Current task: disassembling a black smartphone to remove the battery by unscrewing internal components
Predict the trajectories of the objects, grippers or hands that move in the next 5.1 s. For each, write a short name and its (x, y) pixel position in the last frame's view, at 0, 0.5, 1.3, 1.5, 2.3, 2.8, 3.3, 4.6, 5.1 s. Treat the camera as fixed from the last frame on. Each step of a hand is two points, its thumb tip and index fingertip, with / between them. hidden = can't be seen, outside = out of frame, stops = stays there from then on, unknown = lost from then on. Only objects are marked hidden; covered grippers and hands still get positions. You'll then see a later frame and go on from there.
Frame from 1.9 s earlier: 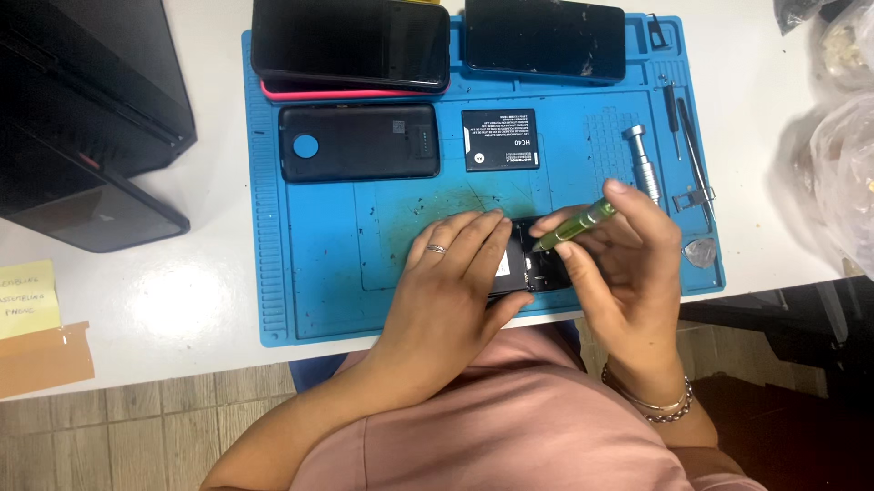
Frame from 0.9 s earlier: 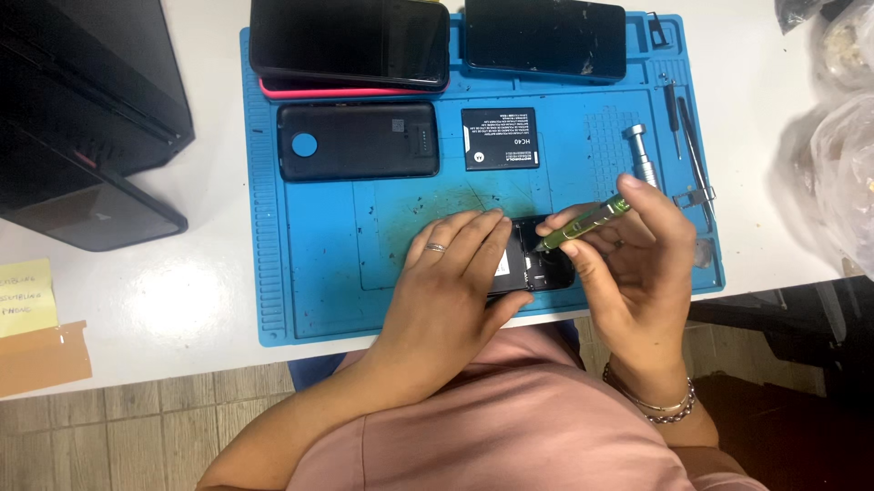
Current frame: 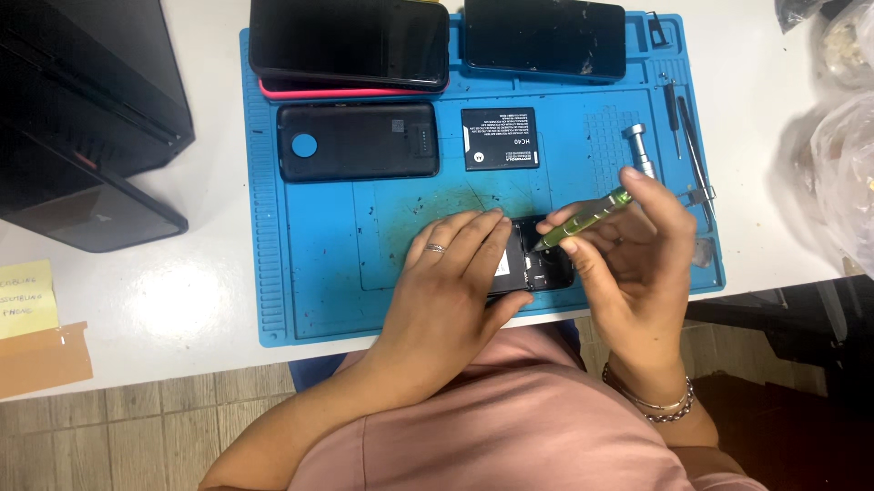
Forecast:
green precision screwdriver: (584, 220) (589, 218) (616, 215) (627, 203) (645, 193) (630, 196) (594, 214) (590, 218) (581, 224)
left hand: (531, 296)/(507, 225) (532, 296)/(508, 226) (523, 269)/(525, 247) (523, 261)/(536, 246) (554, 254)/(536, 273) (517, 248)/(532, 243) (513, 255)/(528, 240) (506, 259)/(524, 240) (507, 262)/(524, 240)
right hand: (566, 245)/(624, 179) (569, 241)/(632, 178) (592, 231)/(673, 175) (601, 222)/(689, 166) (614, 209)/(709, 158) (599, 218)/(688, 159) (570, 240)/(640, 176) (563, 243)/(640, 183) (565, 248)/(621, 194)

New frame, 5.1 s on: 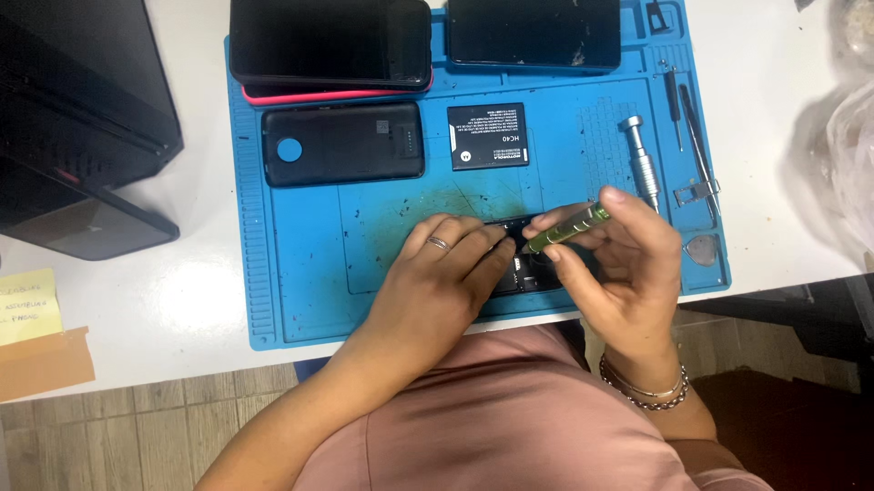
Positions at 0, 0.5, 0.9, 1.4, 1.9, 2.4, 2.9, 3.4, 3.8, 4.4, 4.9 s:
green precision screwdriver: (567, 228) (558, 229) (555, 225) (559, 223) (559, 222) (580, 223) (645, 226) (672, 215) (663, 211) (583, 256) (567, 272)
left hand: (496, 265)/(513, 243) (494, 263)/(511, 243) (495, 261)/(509, 244) (493, 262)/(509, 245) (493, 265)/(509, 245) (492, 262)/(508, 245) (496, 243)/(493, 244) (488, 193)/(492, 190) (490, 250)/(497, 239) (518, 299)/(523, 250) (518, 298)/(520, 250)
right hand: (553, 252)/(606, 197) (549, 251)/(589, 197) (542, 252)/(587, 191) (545, 247)/(593, 185) (538, 249)/(593, 184) (551, 247)/(631, 187) (596, 238)/(739, 205) (618, 231)/(761, 191) (607, 226)/(737, 175) (549, 290)/(625, 227) (550, 297)/(604, 247)

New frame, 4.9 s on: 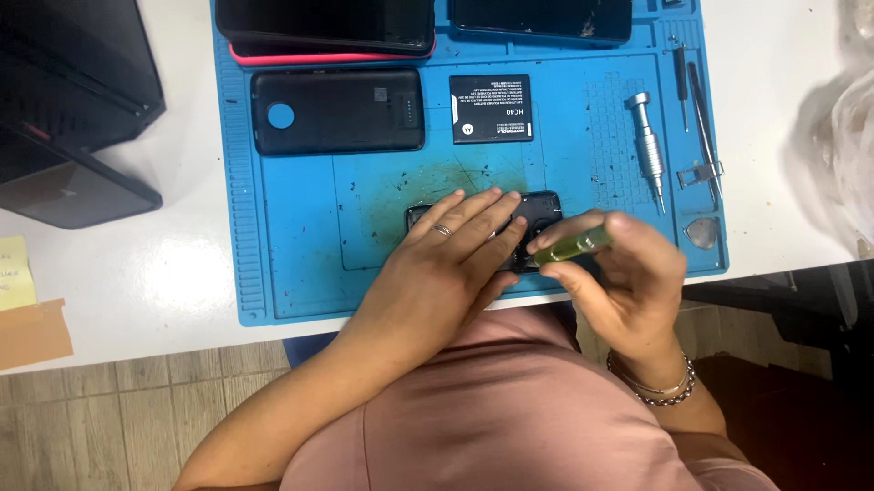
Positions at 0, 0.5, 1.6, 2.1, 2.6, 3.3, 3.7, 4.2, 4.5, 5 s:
right hand: (551, 272)/(613, 218) (558, 272)/(603, 241) (531, 268)/(605, 225) (547, 270)/(606, 220) (561, 272)/(605, 231) (537, 275)/(602, 225) (536, 275)/(607, 225) (556, 274)/(610, 224) (535, 271)/(615, 215) (564, 272)/(637, 211)

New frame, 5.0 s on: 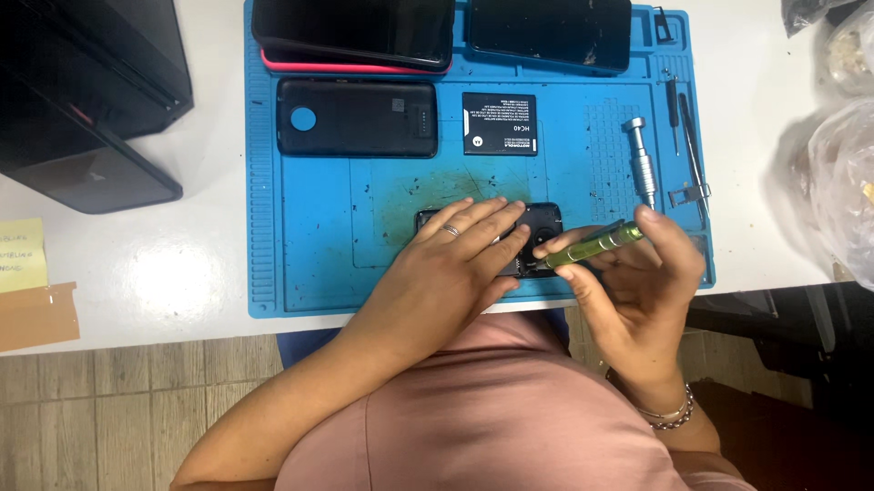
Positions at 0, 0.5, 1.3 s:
green precision screwdriver: (590, 247) (612, 241) (694, 207)
left hand: (517, 285)/(527, 231) (524, 262)/(518, 262) (506, 169)/(506, 167)
right hand: (567, 272)/(637, 213) (572, 267)/(679, 217) (632, 222)/(782, 186)

